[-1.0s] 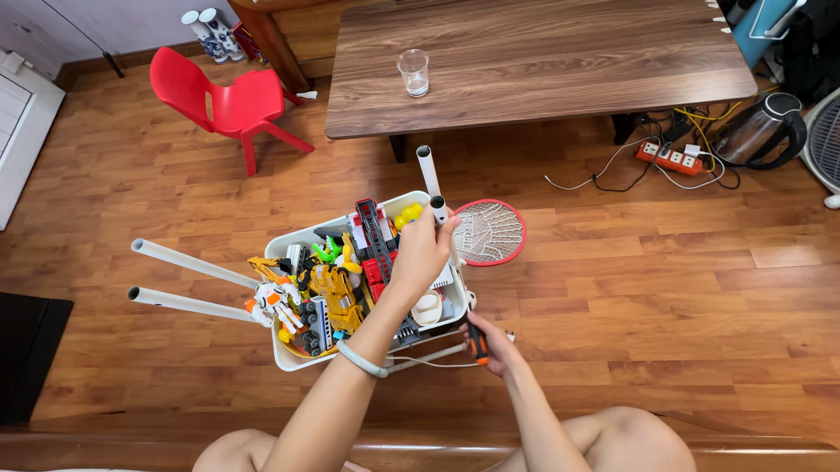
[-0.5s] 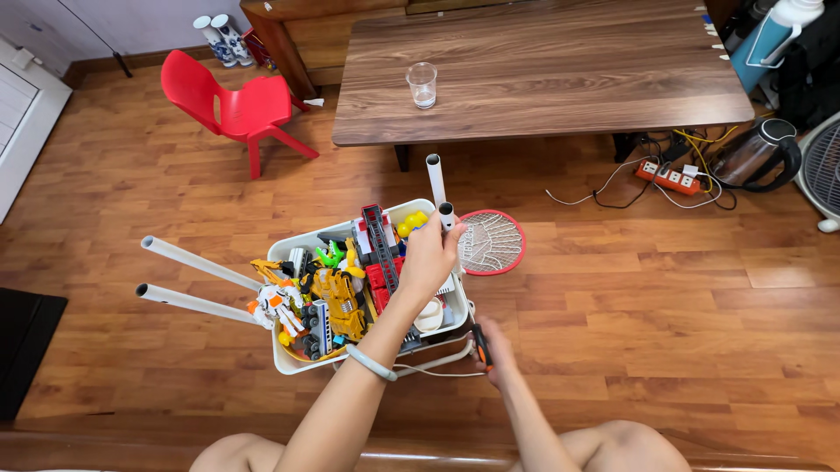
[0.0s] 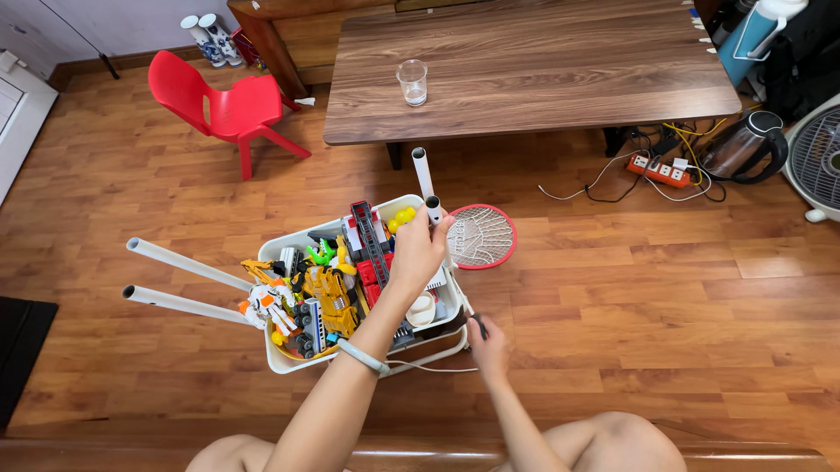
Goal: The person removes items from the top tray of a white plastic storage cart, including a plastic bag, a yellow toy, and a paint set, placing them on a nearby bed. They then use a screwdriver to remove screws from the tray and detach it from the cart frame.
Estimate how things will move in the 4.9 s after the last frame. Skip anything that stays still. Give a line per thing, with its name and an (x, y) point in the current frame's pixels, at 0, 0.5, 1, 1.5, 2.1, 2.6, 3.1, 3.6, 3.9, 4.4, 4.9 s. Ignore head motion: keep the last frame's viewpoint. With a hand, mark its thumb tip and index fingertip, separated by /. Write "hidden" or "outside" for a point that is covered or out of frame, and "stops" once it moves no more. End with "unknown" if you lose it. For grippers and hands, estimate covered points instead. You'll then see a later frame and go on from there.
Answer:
screwdriver with black and orange handle: (478, 323) (476, 331) (473, 326) (467, 317) (468, 318) (465, 310) stops
left hand: (450, 219)/(442, 220) (450, 219)/(441, 219) (454, 207)/(444, 208) (441, 192)/(444, 204) (439, 195)/(440, 217) stops

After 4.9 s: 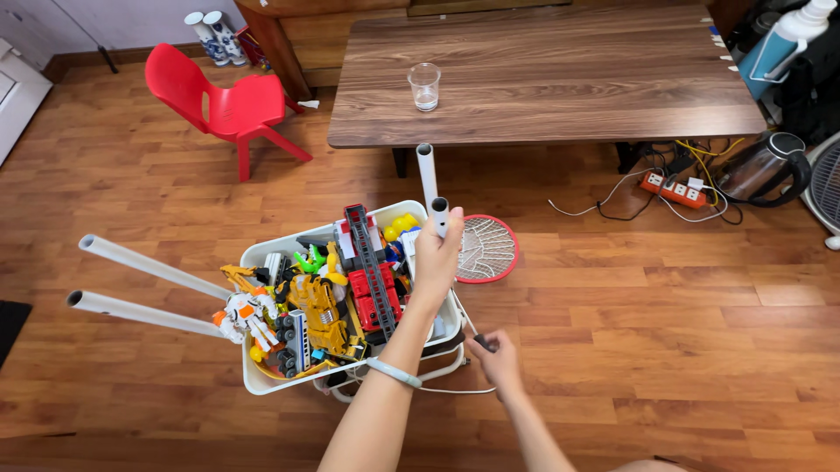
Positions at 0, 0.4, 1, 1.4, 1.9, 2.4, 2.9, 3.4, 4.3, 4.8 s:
screwdriver with black and orange handle: (480, 340) (472, 344) (479, 355) (471, 354) (468, 359) (473, 359) (473, 383) (473, 364) (522, 341) (462, 372)
left hand: (460, 212)/(458, 235) (460, 210)/(457, 233) (462, 212)/(461, 235) (461, 216)/(458, 240) (461, 216)/(459, 240) (458, 237)/(447, 237) (481, 327)/(479, 313) (454, 295)/(464, 291) (467, 308)/(468, 302) (289, 395)/(303, 381)
right hand: (477, 334)/(477, 341) (480, 334)/(470, 347) (476, 337)/(470, 350) (475, 339)/(465, 352) (473, 339)/(463, 353) (473, 339)/(462, 355) (467, 349)/(460, 349) (469, 349)/(471, 359) (515, 355)/(532, 349) (449, 354)/(450, 359)

